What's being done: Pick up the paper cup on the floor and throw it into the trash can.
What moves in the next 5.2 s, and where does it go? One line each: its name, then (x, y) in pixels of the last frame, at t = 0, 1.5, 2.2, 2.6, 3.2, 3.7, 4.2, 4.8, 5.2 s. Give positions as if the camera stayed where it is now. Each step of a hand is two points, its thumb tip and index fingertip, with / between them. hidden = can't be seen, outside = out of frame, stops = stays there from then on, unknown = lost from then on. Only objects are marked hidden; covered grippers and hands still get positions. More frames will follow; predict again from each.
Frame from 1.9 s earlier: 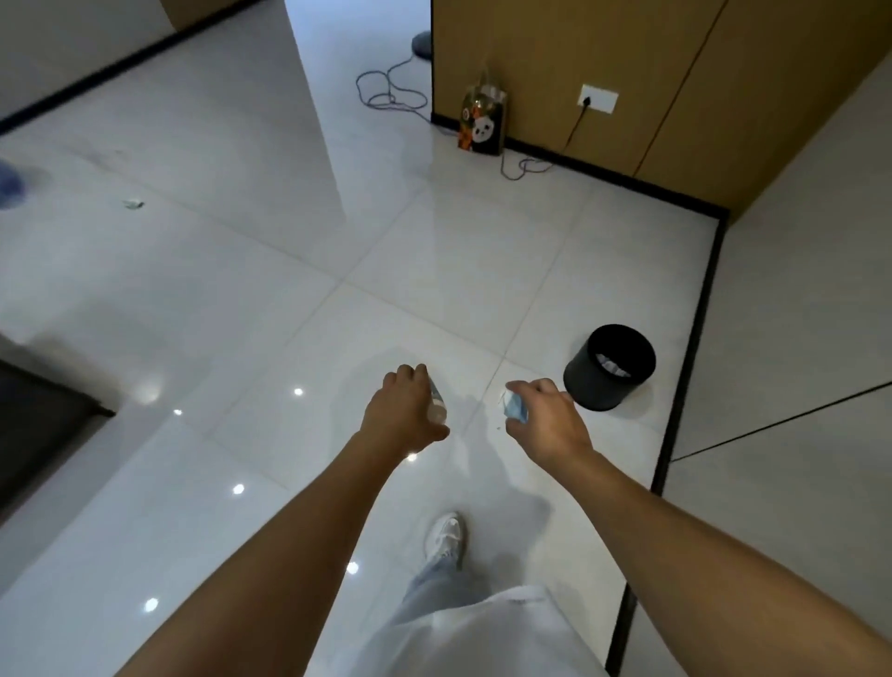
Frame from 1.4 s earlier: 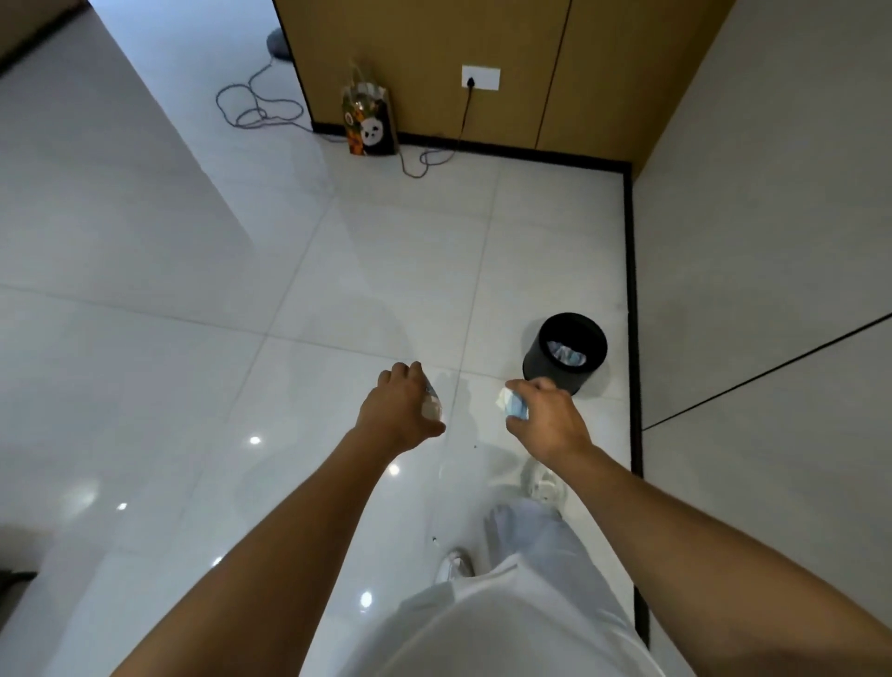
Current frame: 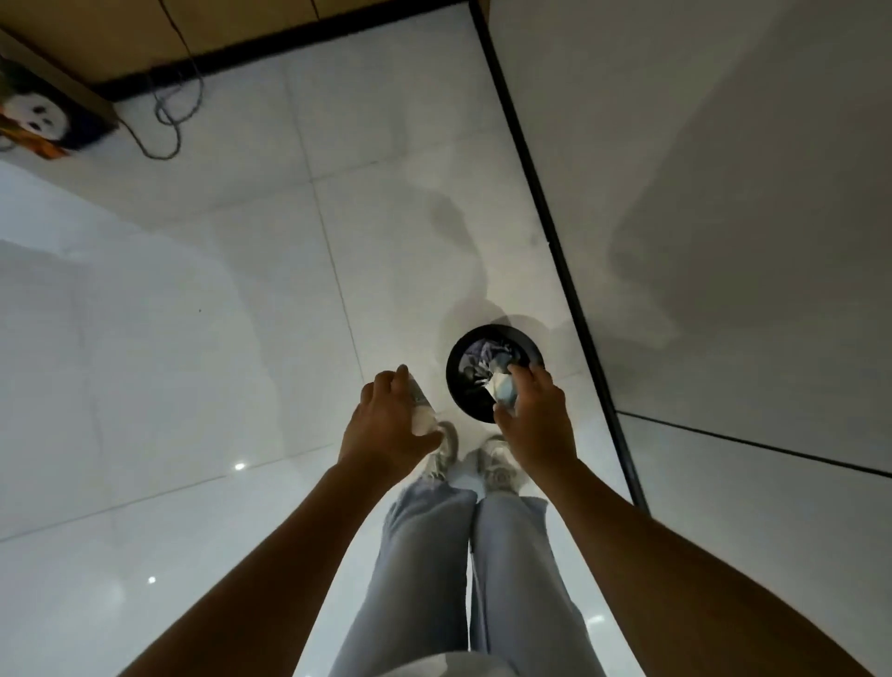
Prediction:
left hand: (444, 430)/(401, 359) (594, 626)/(601, 571) outside outside outside outside outside outside outside
right hand: (497, 399)/(513, 362) outside/(686, 637) outside outside outside outside outside outside outside

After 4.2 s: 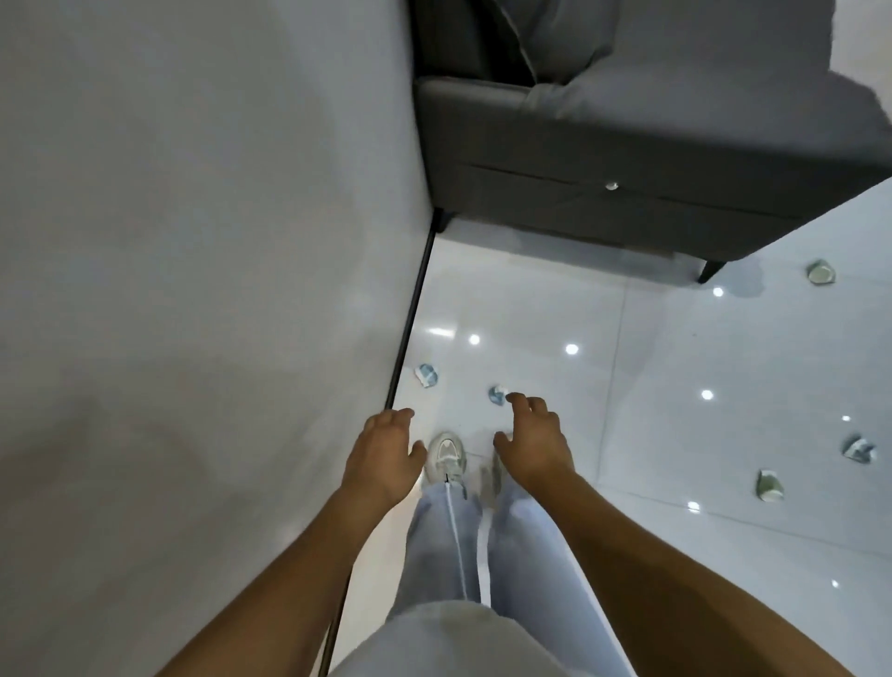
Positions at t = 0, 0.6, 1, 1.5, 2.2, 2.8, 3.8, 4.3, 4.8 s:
crumpled blue and white paper cup: (426, 375) (426, 375) (426, 375) (434, 383) (464, 388) (469, 400) (501, 384) (558, 495) outside
crumpled blue and white paper cup: (498, 395) (498, 395) (498, 395) (498, 395) (498, 395) (502, 395) (549, 393) (605, 534) outside
left hand: (418, 434)/(408, 403) (429, 393)/(421, 377) (420, 400)/(414, 386) (431, 397)/(424, 372) (461, 398)/(462, 373) (473, 409)/(469, 386) (501, 398)/(501, 361) (541, 507)/(575, 464) outside
right hand: (500, 429)/(511, 392) (454, 383)/(459, 364) (423, 386)/(431, 358) (432, 393)/(435, 371) (477, 403)/(479, 378) (489, 409)/(488, 386) (552, 403)/(546, 371) (598, 551)/(621, 504) outside

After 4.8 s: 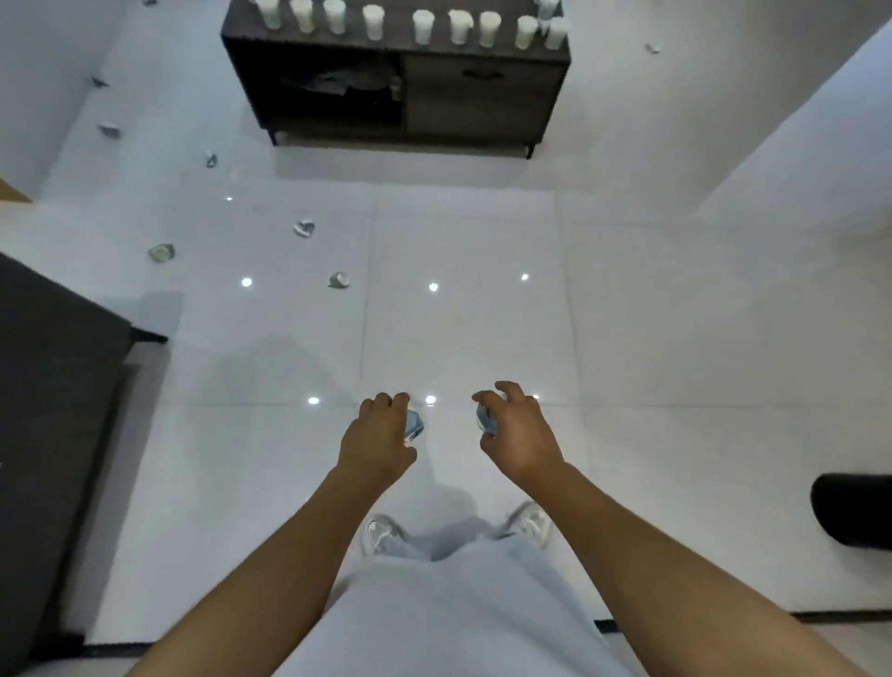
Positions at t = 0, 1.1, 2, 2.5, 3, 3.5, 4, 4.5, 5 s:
crumpled blue and white paper cup: (413, 424) (850, 432) outside outside outside outside outside hidden hidden
crumpled blue and white paper cup: (486, 417) outside outside outside hidden hidden hidden hidden hidden
left hand: (411, 443)/(405, 394) outside outside outside outside outside outside outside (828, 439)/(784, 428)
right hand: (493, 431)/(476, 394) outside outside outside outside outside outside outside (850, 416)/(808, 387)

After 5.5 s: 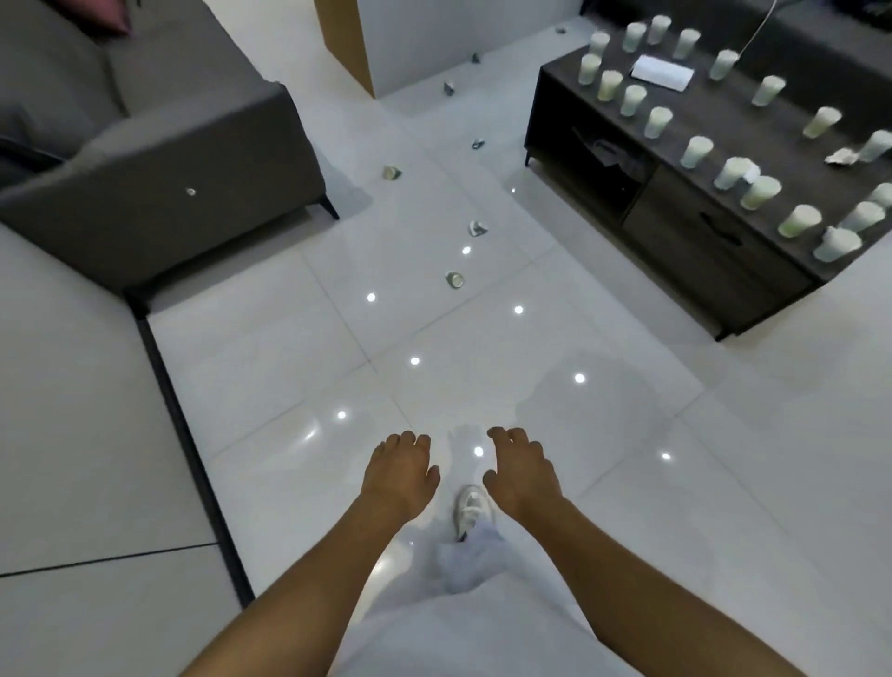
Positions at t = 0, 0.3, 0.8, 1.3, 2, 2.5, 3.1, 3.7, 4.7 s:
crumpled green and white paper cup: (456, 279) (456, 279) (456, 279) (456, 279) (456, 279) (456, 279) (437, 219) (432, 151) (448, 167)
left hand: (436, 459)/(425, 435) (435, 335)/(424, 322) (417, 185)/(408, 184) (424, 130)/(416, 131) (428, 198)/(425, 197) (434, 249)/(435, 247) (430, 210)/(439, 201) (425, 143)/(429, 141) (445, 162)/(453, 155)
right hand: (493, 465)/(491, 426) (496, 341)/(494, 313) (469, 197)/(470, 184) (474, 140)/(475, 135) (460, 221)/(462, 219) (451, 275)/(455, 268) (433, 215)/(441, 205) (431, 142)/(440, 137) (469, 178)/(473, 176)

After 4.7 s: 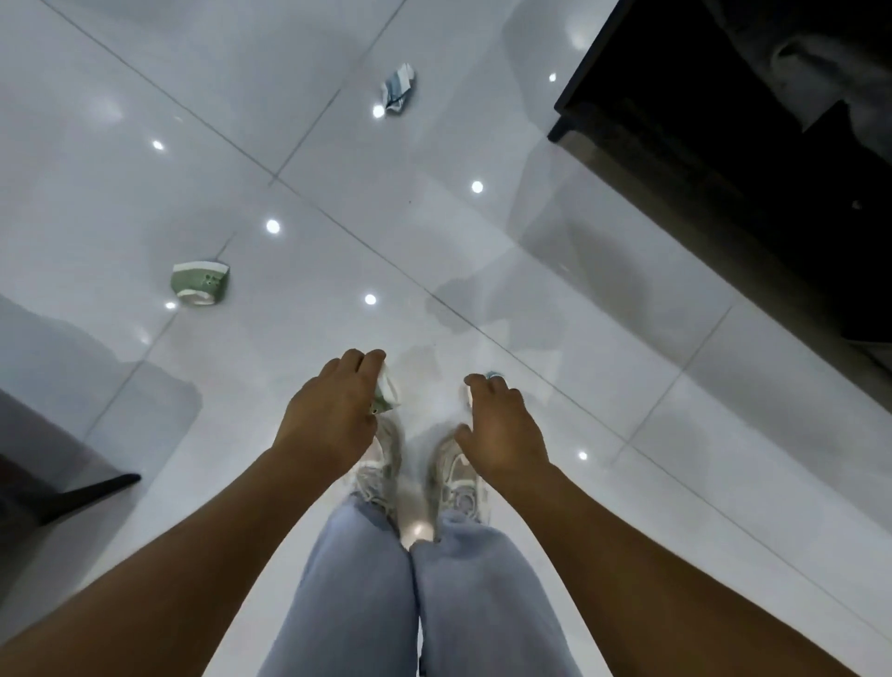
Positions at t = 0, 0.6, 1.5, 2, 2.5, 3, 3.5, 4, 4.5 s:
crumpled green and white paper cup: (383, 394) (418, 365) outside hidden hidden hidden hidden hidden outside
crumpled blue and white paper cup: (486, 387) (485, 391) outside hidden hidden hidden hidden hidden outside
left hand: (371, 405)/(381, 347) (411, 374)/(419, 334) unknown

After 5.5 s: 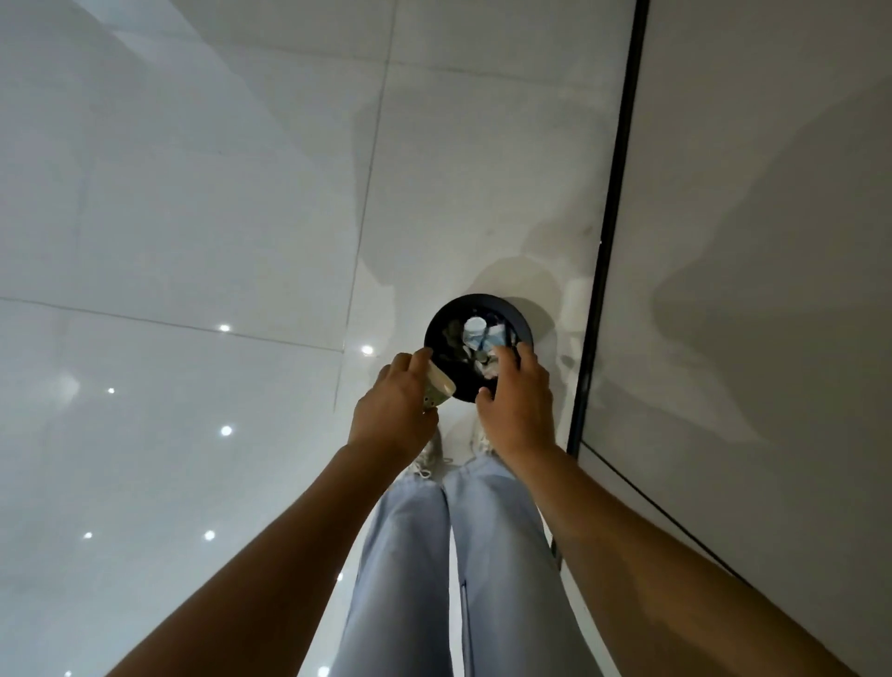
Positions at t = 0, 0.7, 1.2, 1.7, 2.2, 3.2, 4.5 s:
left hand: (431, 404)/(427, 343) (459, 395)/(447, 353) (212, 661)/(188, 600) outside outside outside outside
right hand: (485, 384)/(498, 344) (487, 396)/(488, 342) (263, 616)/(247, 541) outside outside outside outside

